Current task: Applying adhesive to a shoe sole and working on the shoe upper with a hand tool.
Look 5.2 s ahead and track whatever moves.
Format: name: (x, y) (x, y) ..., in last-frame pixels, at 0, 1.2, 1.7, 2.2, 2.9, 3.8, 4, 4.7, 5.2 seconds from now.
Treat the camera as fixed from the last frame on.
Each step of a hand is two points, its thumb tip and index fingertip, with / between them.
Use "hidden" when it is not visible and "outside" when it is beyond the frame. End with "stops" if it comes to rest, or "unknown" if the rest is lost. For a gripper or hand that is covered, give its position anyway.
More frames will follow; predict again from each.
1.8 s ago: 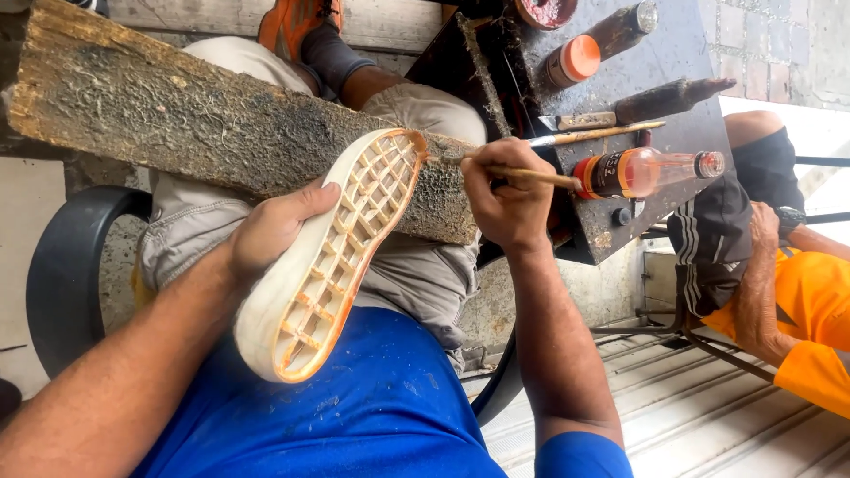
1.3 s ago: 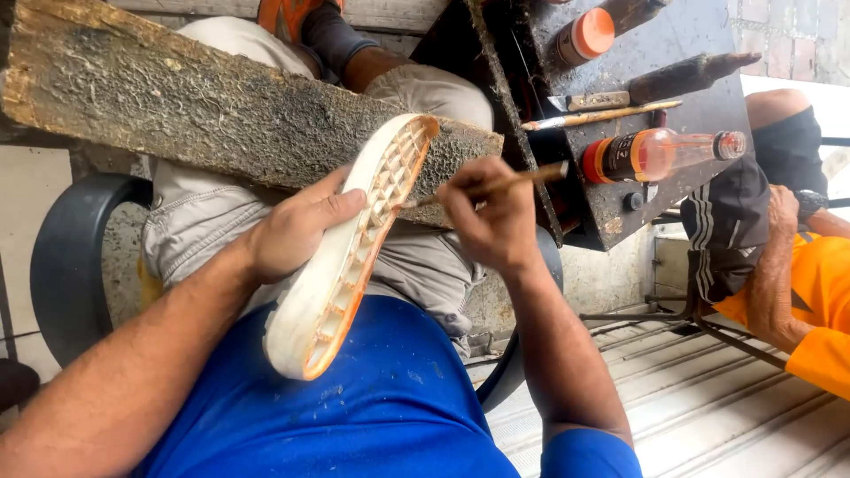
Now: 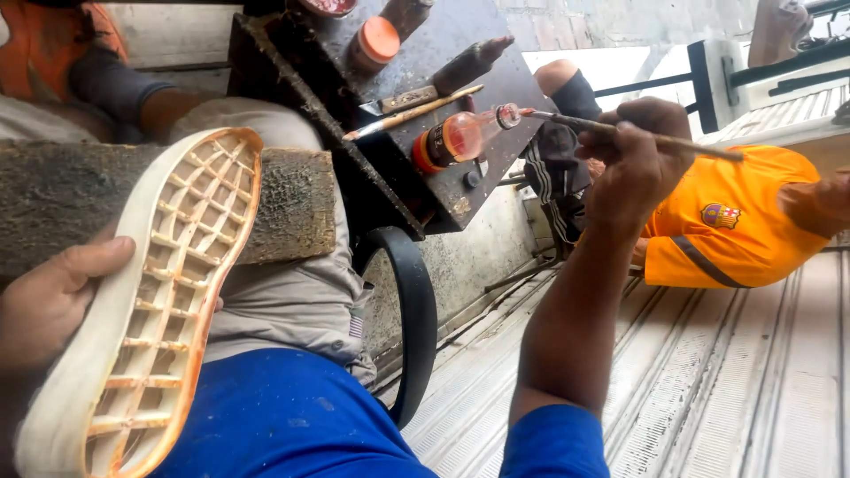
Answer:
cream rubber shoe sole: (157, 303) (181, 282) (115, 211) (171, 236) (237, 226) (202, 284) (200, 285) (196, 285) (192, 283)
wooden-handled glue brush: (627, 134) (620, 127) (591, 162) (595, 145) (400, 118) (372, 195) (349, 186) (325, 192) (317, 211)
left hand: (123, 245)/(178, 215) (112, 212)/(214, 225) outside/(157, 177) (28, 229)/(218, 220) (152, 202)/(276, 195) (133, 272)/(226, 251) (137, 275)/(226, 253) (127, 269)/(222, 254) (113, 264)/(217, 247)
right hand: (623, 129)/(612, 119) (652, 116)/(620, 119) (591, 165)/(602, 156) (605, 135)/(604, 139) (395, 120)/(403, 111) (345, 198)/(357, 194) (322, 189)/(335, 182) (286, 198)/(290, 206) (277, 213)/(281, 216)

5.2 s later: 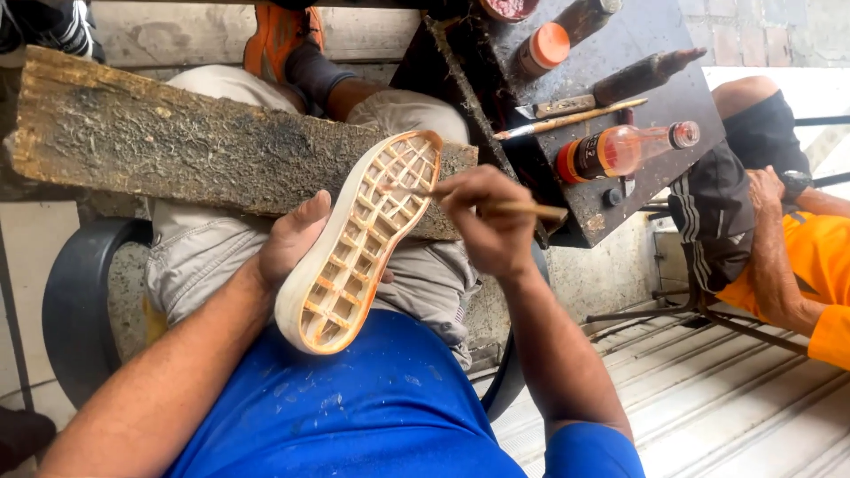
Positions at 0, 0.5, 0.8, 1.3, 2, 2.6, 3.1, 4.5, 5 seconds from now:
cream rubber shoe sole: (359, 242) (359, 242) (362, 239) (358, 236) (361, 236) (399, 156) (355, 181) (362, 225) (363, 226)
wooden-handled glue brush: (475, 200) (507, 169) (484, 204) (479, 199) (499, 242) (620, 268) (614, 282) (474, 182) (488, 163)
left hand: (313, 213)/(380, 217) (313, 209)/(385, 214) (313, 207)/(384, 212) (311, 205)/(383, 212) (340, 219)/(387, 211) (381, 231)/(360, 143) (322, 219)/(378, 186) (337, 191)/(391, 209) (343, 196)/(392, 211)
right hand: (440, 196)/(446, 199) (477, 158)/(489, 154) (456, 187)/(466, 191) (453, 181)/(456, 191) (468, 244)/(480, 232) (609, 265)/(630, 261) (591, 275)/(614, 266) (447, 168)/(451, 175) (464, 144)/(464, 152)

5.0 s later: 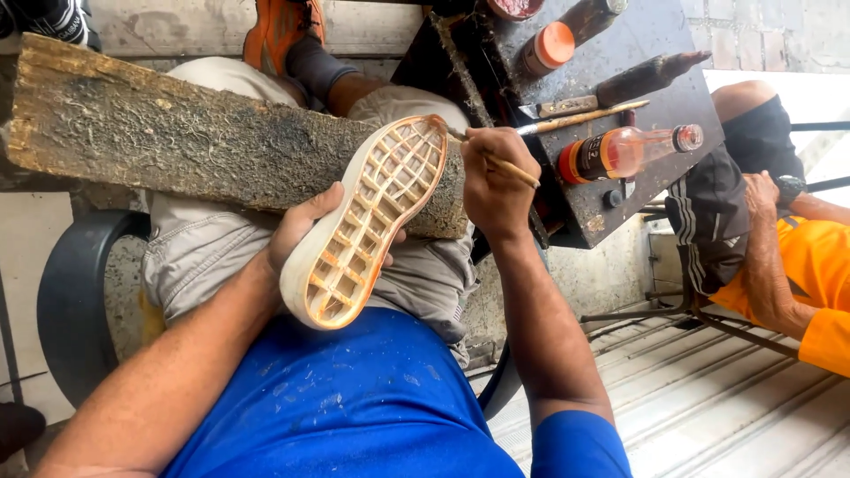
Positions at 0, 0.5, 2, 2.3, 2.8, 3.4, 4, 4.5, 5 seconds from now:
cream rubber shoe sole: (364, 220) (368, 217) (395, 217) (403, 222) (384, 219) (382, 219) (381, 216) stops
wooden-handled glue brush: (491, 158) (490, 224) outside outside (679, 225) (511, 178) (522, 158) (448, 312) (443, 329)
left hand: (344, 189)/(393, 205) (343, 187)/(394, 201) (329, 183)/(409, 197) (326, 195)/(412, 197) (307, 203)/(396, 201) (317, 205)/(393, 198) stops
right hand: (467, 138)/(468, 146) (452, 211)/(460, 212) (837, 99)/(785, 109) outside (649, 226)/(673, 221) (486, 170)/(496, 168) (492, 160)/(492, 155) (422, 298)/(427, 308) (417, 314)/(441, 335)

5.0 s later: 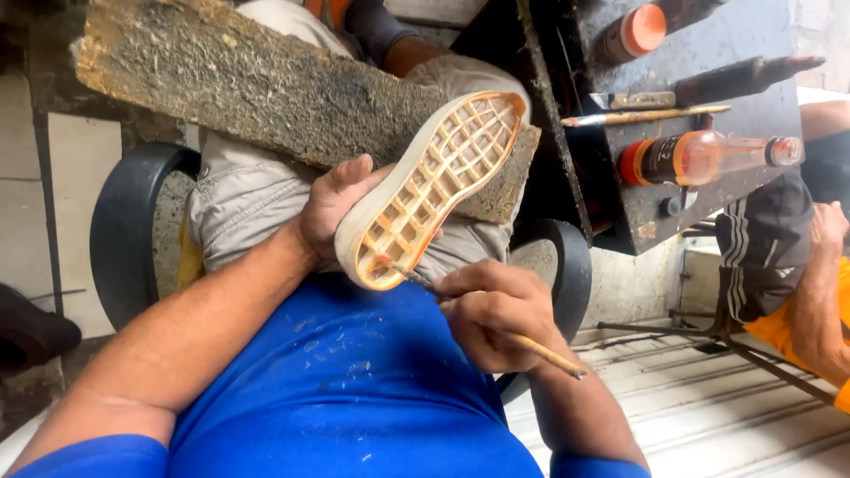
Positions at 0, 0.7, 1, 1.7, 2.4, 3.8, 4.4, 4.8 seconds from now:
cream rubber shoe sole: (425, 189) (432, 196) (446, 145) (541, 59) (507, 57) (443, 173) (446, 181) (458, 185)
wooden-handled glue brush: (481, 317) (579, 178) (578, 213) (591, 142) (749, 179) (562, 168) (581, 164) (620, 134)
left hand: (365, 172)/(436, 173) (380, 185)/(436, 175) (399, 132)/(463, 142) (472, 48)/(559, 31) (415, 75)/(513, 28) (383, 133)/(452, 152) (391, 155)/(446, 158) (422, 182)/(464, 163)
right hand: (455, 298)/(477, 323) (553, 167)/(559, 164) (570, 221)/(535, 223) (608, 183)/(582, 206) (785, 200)/(623, 169) (523, 160)/(522, 166) (552, 148)/(555, 148) (582, 127)/(583, 126)

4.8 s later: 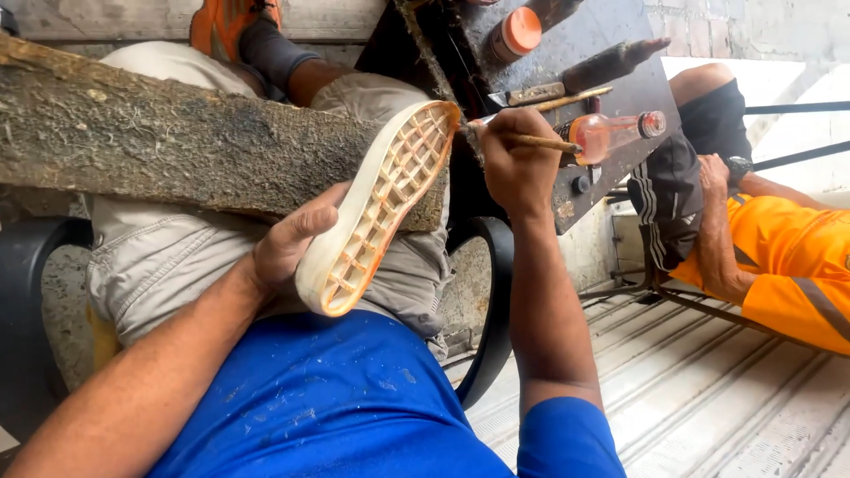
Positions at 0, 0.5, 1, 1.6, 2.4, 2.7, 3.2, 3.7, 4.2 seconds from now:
cream rubber shoe sole: (379, 207) (379, 211) (388, 208) (291, 108) outside outside outside stops
wooden-handled glue brush: (518, 137) (515, 153) (478, 237) (601, 247) (492, 198) (502, 196) (518, 192) (529, 213) (522, 218)
left hand: (339, 212)/(381, 184) (351, 204)/(389, 182) (363, 225)/(386, 184) (255, 165)/(302, 74) outside outside (356, 74)/(338, 28) (353, 141)/(297, 132) (354, 139)/(307, 129)
right hand: (484, 134)/(484, 134) (479, 136)/(482, 143) (428, 237)/(433, 239) (590, 240)/(536, 239) (497, 176)/(479, 199) unknown

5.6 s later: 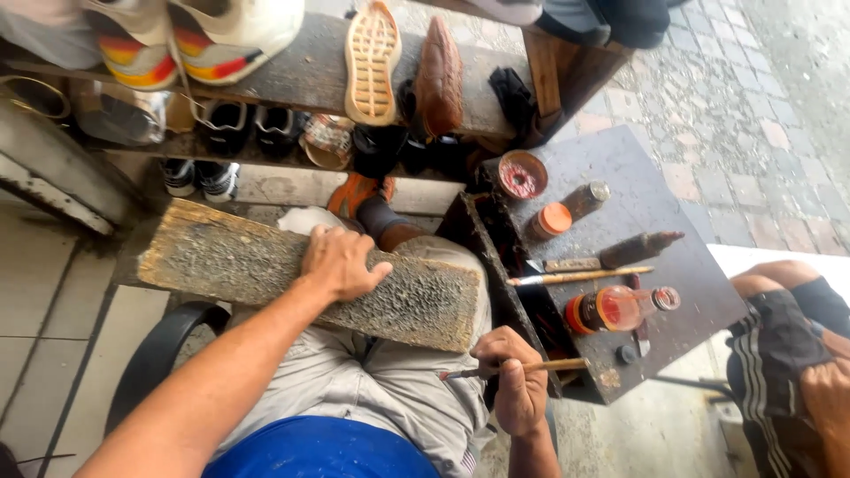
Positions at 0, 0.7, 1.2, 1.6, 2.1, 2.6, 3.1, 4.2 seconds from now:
wooden-handled glue brush: (513, 369) (524, 379) (821, 440) (609, 359) (601, 349) (601, 349) (601, 349) hidden
small black bottle cap: (627, 353) (627, 353) (627, 353) (628, 355) (630, 358) (697, 325) (669, 296) (664, 294)
left hand: (389, 262)/(365, 258) (385, 269)/(367, 252) (387, 268)/(373, 243) (383, 270)/(366, 252) (385, 269)/(371, 244) (383, 273)/(364, 251) (384, 271)/(367, 250) (627, 342)/(628, 282)
right hand: (515, 362)/(475, 361) (498, 369)/(506, 374) (742, 421)/(771, 410) (621, 334)/(641, 318) (619, 347)/(630, 345) (689, 333)/(697, 322) (668, 294)/(670, 285) (661, 296)/(669, 293)

